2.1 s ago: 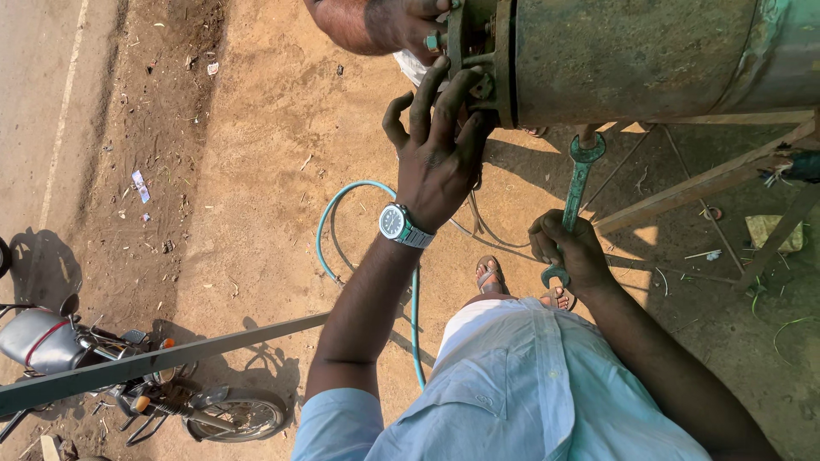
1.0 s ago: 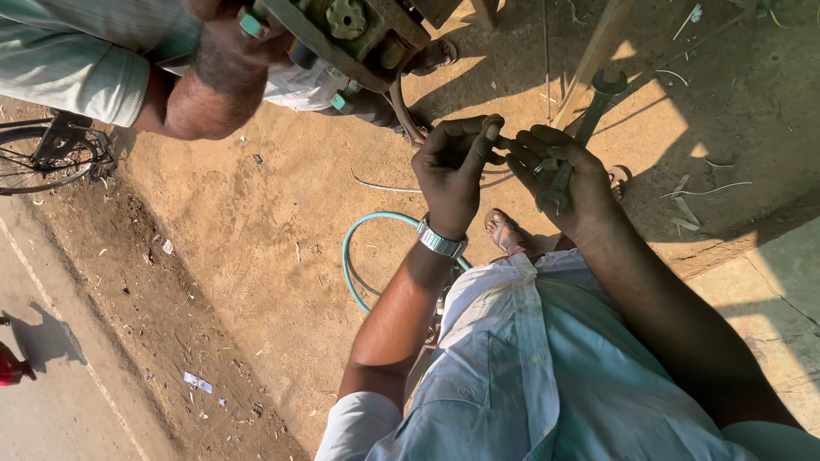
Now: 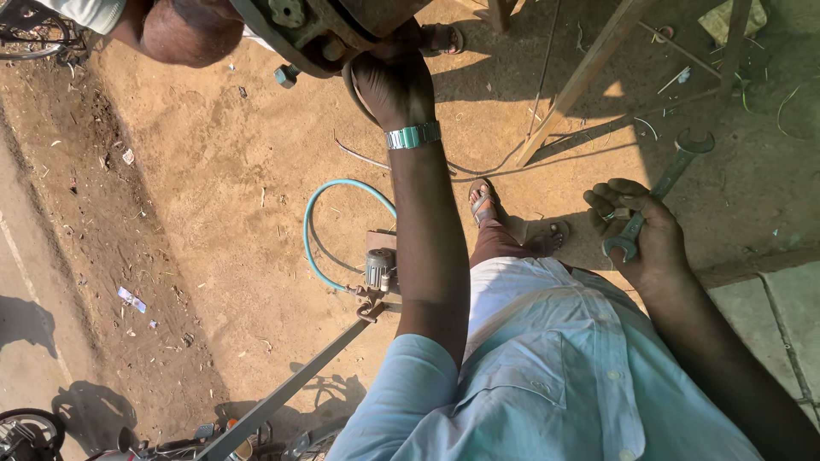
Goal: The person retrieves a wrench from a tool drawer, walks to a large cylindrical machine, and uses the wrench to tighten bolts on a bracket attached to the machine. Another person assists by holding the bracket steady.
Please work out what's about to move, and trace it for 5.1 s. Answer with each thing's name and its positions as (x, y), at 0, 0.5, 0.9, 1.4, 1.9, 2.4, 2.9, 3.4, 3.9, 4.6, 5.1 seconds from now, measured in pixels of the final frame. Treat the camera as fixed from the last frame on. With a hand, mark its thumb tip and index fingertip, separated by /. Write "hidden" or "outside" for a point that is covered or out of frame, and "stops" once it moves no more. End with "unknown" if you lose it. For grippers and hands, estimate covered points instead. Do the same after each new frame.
double open-ended steel wrench: (657, 195) (651, 177) (647, 177) (600, 164) (578, 146) (550, 127) (520, 117) (504, 127) (430, 125) (446, 106) (458, 101)
left hand: (353, 33)/(358, 17) (388, 47)/(391, 37) (395, 44)/(384, 20) (402, 52)/(398, 27) (378, 70)/(388, 30) (473, 126)/(466, 112) (471, 159)/(470, 140) (336, 89)/(339, 72) (356, 61)/(370, 48) (361, 70)/(376, 60) (358, 74)/(365, 57)
right hand: (629, 196)/(619, 183) (619, 177)/(613, 169) (615, 177)/(610, 169) (575, 163)/(561, 150) (556, 147)/(541, 136) (531, 133)/(508, 110) (498, 128)/(475, 102) (487, 130)/(478, 128) (414, 86)/(416, 91) (426, 81)/(429, 88) (438, 86)/(441, 92)

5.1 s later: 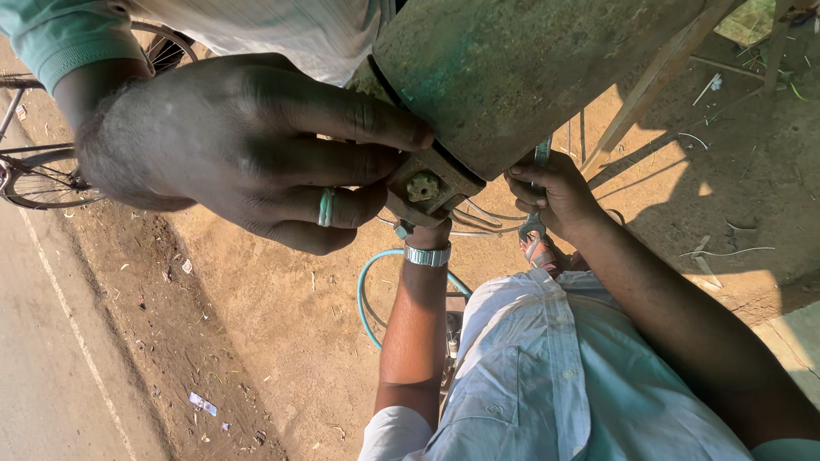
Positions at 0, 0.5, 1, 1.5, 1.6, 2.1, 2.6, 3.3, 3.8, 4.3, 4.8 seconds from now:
double open-ended steel wrench: (538, 179) (477, 212) (463, 205) (456, 217) (453, 217) (456, 213) (454, 208) (455, 208) (453, 210) (452, 204) (463, 198)
left hand: (423, 170)/(425, 153) (445, 185)/(433, 168) (438, 182)/(411, 162) (427, 194)/(395, 165) (424, 188)/(393, 162) (398, 203)/(377, 148) (404, 198)/(378, 145) (405, 193)/(381, 144) (401, 184)/(380, 144) (396, 176)/(376, 140) (399, 169)/(366, 133)
right hand: (516, 170)/(518, 174) (464, 155)/(457, 150) (459, 142)/(439, 130) (451, 149)/(448, 158) (446, 151)/(442, 160) (449, 152)/(448, 158) (447, 149)/(451, 162) (451, 146)/(448, 156) (448, 149)/(446, 160) (447, 143)/(446, 152) (447, 139)/(441, 137)

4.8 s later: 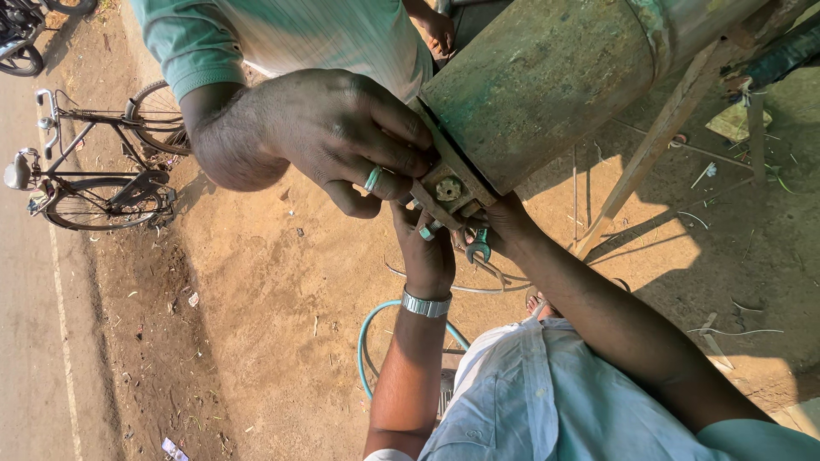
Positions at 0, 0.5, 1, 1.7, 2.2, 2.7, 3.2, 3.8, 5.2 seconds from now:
double open-ended steel wrench: (480, 238) (485, 235) (526, 220) (568, 255) (579, 261) (624, 274) (613, 255) (535, 234) (518, 224)
left hand: (428, 200)/(401, 170) (432, 195)/(410, 168) (441, 186)/(435, 170) (440, 182)/(440, 169) (440, 185)/(436, 170) (430, 182)/(413, 153) (403, 219)/(392, 168) (477, 211)/(419, 170) (485, 221)/(405, 172)
right hand: (469, 183)/(464, 183) (473, 187)/(469, 170) (497, 207)/(506, 202) (561, 234)/(540, 256) (574, 246)/(545, 248) (620, 261)/(594, 274) (615, 268)/(597, 266) (539, 257)/(522, 202) (537, 240)/(508, 207)

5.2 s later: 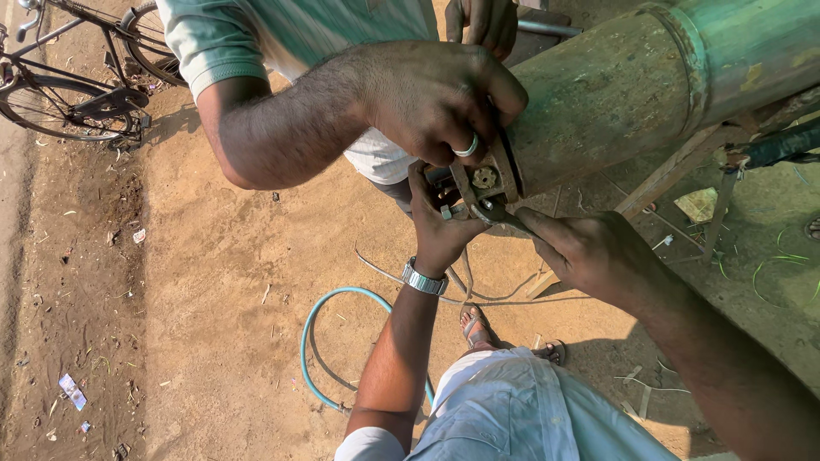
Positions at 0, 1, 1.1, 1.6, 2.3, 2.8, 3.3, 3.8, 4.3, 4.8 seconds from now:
double open-ended steel wrench: (528, 227) (577, 187) (566, 182) (559, 174) (582, 255) (576, 283) (569, 284) (569, 291) (572, 297) (573, 309)
left hand: (497, 218)/(438, 155) (489, 211)/(466, 158) (490, 208)/(473, 162) (494, 206)/(483, 156) (486, 222)/(443, 164) (483, 218)/(431, 164) (489, 211)/(488, 199) (484, 211)/(485, 197) (489, 210)/(485, 196) (485, 219)/(478, 203)
right hand: (539, 245)/(523, 210) (557, 192)/(581, 170) (547, 188)/(570, 159) (547, 178)/(563, 146) (566, 251)/(571, 232) (570, 286)/(566, 250) (561, 289)/(555, 256) (561, 295)/(555, 262) (562, 302)/(554, 268) (563, 313)/(554, 278)

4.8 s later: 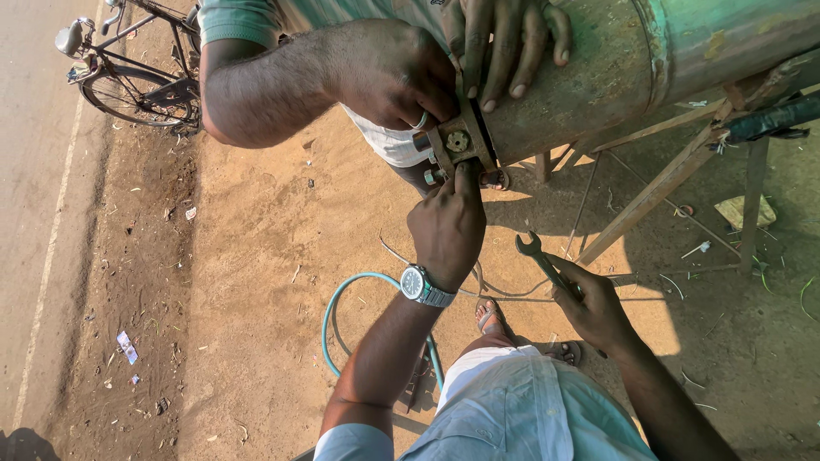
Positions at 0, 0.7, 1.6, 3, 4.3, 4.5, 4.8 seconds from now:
left hand: (472, 186)/(467, 171) (465, 187)/(463, 174) (464, 181)/(462, 175) (474, 173)/(468, 166) (466, 176)/(464, 175) (464, 177)/(464, 177) (489, 169)/(469, 173)

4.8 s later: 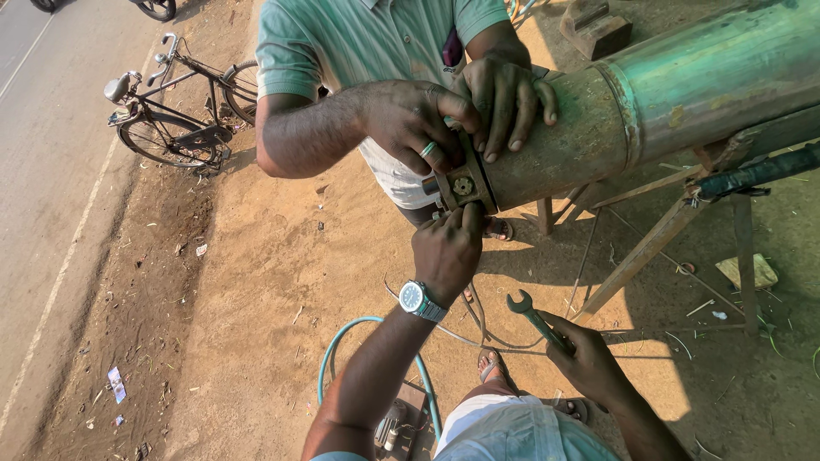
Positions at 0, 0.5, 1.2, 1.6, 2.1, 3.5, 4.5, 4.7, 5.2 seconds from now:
double open-ended steel wrench: (556, 341) (558, 342) (557, 349) (556, 348) (559, 345) (549, 345) (596, 344) (631, 307) (635, 298)
right hand: (548, 347)/(538, 314) (550, 349)/(542, 316) (547, 356)/(538, 322) (546, 356)/(538, 321) (546, 351)/(543, 319) (539, 351)/(532, 318) (590, 335)/(571, 303) (613, 308)/(590, 300) (630, 291)/(605, 290)

